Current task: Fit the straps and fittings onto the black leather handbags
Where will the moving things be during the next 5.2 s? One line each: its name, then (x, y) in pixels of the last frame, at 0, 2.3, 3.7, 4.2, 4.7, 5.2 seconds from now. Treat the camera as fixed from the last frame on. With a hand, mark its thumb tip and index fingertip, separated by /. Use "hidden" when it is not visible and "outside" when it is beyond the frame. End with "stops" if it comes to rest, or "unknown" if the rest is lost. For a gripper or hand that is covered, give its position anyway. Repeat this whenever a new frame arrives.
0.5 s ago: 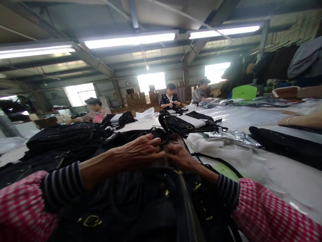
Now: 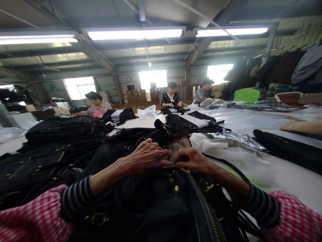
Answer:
black handbag with gold zipper: (153, 195) (166, 178) (161, 192) (164, 187) stops
left hand: (170, 163)/(168, 156) (174, 145)/(172, 142) (170, 143)/(170, 143) stops
right hand: (177, 166)/(178, 166) (172, 138)/(167, 136) (172, 142)/(170, 143) (288, 180)/(289, 187) (268, 185)/(271, 192) (276, 183)/(286, 197)

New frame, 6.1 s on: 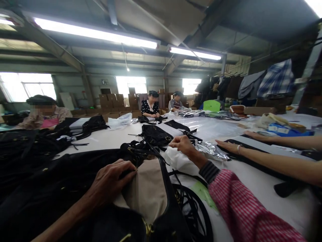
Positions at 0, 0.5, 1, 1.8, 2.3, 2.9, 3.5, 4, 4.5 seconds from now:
black handbag with gold zipper: (121, 208) (113, 193) (112, 215) outside outside (126, 241) outside (127, 241) (126, 239)
coiled black strap with white wrap: hidden (145, 145) (155, 140) (228, 228) (228, 238) (226, 234) (228, 238) (227, 236) (229, 236)
right hand: (170, 145)/(172, 147) (146, 140)/(146, 141) (159, 127)/(162, 127) (234, 200)/(240, 201) (210, 194)/(211, 199) (193, 182)/(193, 186) (216, 201)/(217, 207) (200, 189)/(192, 181) (198, 181)/(198, 184)

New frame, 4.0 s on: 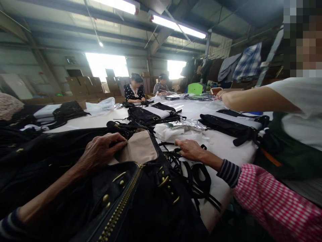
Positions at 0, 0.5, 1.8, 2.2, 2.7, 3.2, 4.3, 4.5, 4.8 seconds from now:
black handbag with gold zipper: (126, 192) (125, 189) (119, 194) (119, 196) (115, 193) (112, 185) (122, 166) (119, 165) (116, 169)
coiled black strap with white wrap: (200, 175) (202, 172) (161, 167) (163, 167) (168, 165) (165, 163) (175, 162) (176, 164) (166, 158)
left hand: (125, 143)/(125, 143) (124, 139)/(125, 142) (118, 139)/(122, 142) (118, 139)/(122, 142) (120, 138)/(122, 141) (120, 142)/(124, 142) (141, 129)/(139, 130) (142, 133)/(139, 135) (136, 128)/(135, 132)
right hand: (183, 150)/(177, 146) (181, 143)/(181, 146) (136, 143)/(143, 149) (136, 144)/(144, 150) (135, 141)/(140, 145) (137, 141)/(140, 146) (147, 142)/(143, 141) (154, 141)/(151, 144) (145, 129)/(148, 133)

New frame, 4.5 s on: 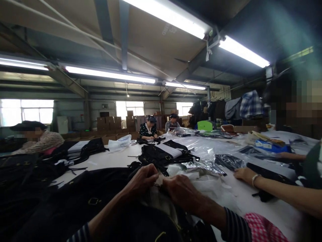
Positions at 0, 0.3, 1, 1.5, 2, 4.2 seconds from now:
black handbag with gold zipper: (136, 215) (132, 220) (130, 230) (132, 219) (133, 222) outside
coiled black strap with white wrap: (194, 221) (184, 212) (174, 209) hidden hidden hidden
left hand: (159, 177)/(156, 179) (154, 172)/(152, 176) (152, 170)/(151, 175) (152, 171)/(151, 177) (151, 173)/(150, 178) (131, 175)/(137, 178)
right hand: (169, 188)/(167, 190) (161, 174)/(164, 177) (153, 167)/(156, 171) (151, 169)/(154, 174) (150, 169)/(155, 174) (152, 170)/(151, 165)

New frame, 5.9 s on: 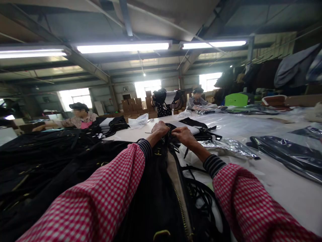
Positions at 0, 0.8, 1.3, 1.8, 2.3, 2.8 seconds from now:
black handbag with gold zipper: (156, 192) (156, 193) (159, 200) (155, 214) outside outside
right hand: (172, 134)/(170, 134) (172, 145)/(170, 141) (174, 156)/(176, 159) (183, 176)/(183, 181) (186, 187)/(189, 193) outside

